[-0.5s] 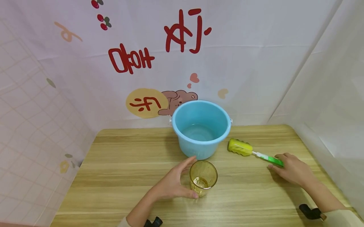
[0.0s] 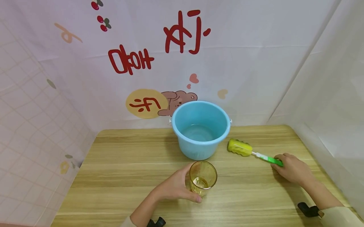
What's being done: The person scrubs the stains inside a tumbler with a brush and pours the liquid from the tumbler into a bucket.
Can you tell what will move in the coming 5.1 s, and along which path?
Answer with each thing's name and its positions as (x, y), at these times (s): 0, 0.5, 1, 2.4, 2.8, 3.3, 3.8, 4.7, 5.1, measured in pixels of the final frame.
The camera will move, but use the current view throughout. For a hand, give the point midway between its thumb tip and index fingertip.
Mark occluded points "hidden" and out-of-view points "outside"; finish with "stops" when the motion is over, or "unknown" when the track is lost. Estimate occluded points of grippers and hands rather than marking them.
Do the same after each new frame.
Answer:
yellow sponge brush with green and white handle: (258, 154) (259, 154) (259, 154) (269, 148) (274, 143) (276, 139) (271, 139) (258, 143) (253, 148)
right hand: (275, 164) (279, 165) (278, 165) (292, 162) (297, 158) (302, 154) (297, 153) (287, 155) (281, 156)

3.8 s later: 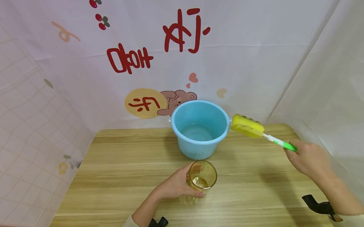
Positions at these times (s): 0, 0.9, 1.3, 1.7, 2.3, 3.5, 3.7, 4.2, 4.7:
yellow sponge brush with green and white handle: (271, 138) (258, 142) (253, 147) (248, 151) (240, 159) (231, 159) (229, 159) (222, 159) (216, 161)
right hand: (296, 151) (287, 153) (281, 155) (275, 156) (268, 159) (261, 151) (258, 149) (251, 144) (238, 145)

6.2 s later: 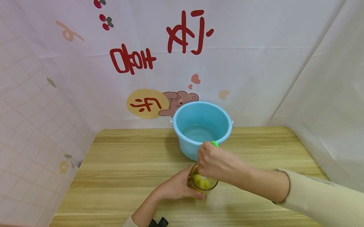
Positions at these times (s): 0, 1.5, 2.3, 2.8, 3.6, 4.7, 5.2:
yellow sponge brush with green and white handle: (205, 175) (211, 169) (206, 177) (205, 169) (212, 165) (207, 174) (206, 169)
right hand: (214, 159) (228, 153) (220, 163) (215, 154) (227, 152) (226, 157) (220, 153)

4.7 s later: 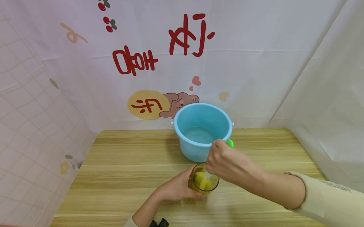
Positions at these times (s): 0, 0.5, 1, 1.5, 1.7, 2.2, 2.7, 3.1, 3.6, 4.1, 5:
yellow sponge brush with green and white handle: (209, 173) (207, 168) (212, 163) (217, 165) (219, 165) (217, 168) (212, 167) (212, 164) (215, 161) (218, 162) (217, 168)
right hand: (227, 156) (222, 153) (229, 147) (238, 144) (241, 146) (241, 148) (233, 145) (232, 143) (237, 138) (242, 141) (245, 149)

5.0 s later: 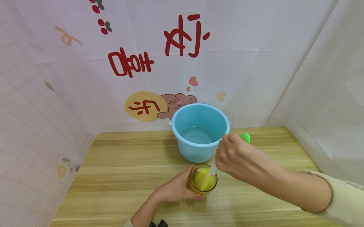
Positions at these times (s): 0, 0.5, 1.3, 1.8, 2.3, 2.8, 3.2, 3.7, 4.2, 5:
yellow sponge brush with green and white handle: (214, 169) (213, 165) (218, 160) (222, 164) (221, 167) (217, 164) (217, 154) (224, 152) (229, 157) (220, 160)
right hand: (241, 149) (239, 142) (244, 142) (252, 148) (251, 149) (246, 144) (244, 134) (253, 135) (261, 141) (250, 141)

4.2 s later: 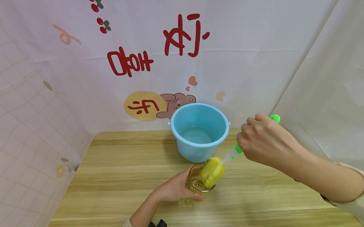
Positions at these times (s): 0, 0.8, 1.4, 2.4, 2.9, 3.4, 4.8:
yellow sponge brush with green and white handle: (229, 156) (220, 160) (225, 151) (240, 157) (244, 159) (246, 162) (266, 158)
right hand: (261, 140) (250, 141) (256, 136) (272, 149) (275, 154) (275, 159) (289, 164)

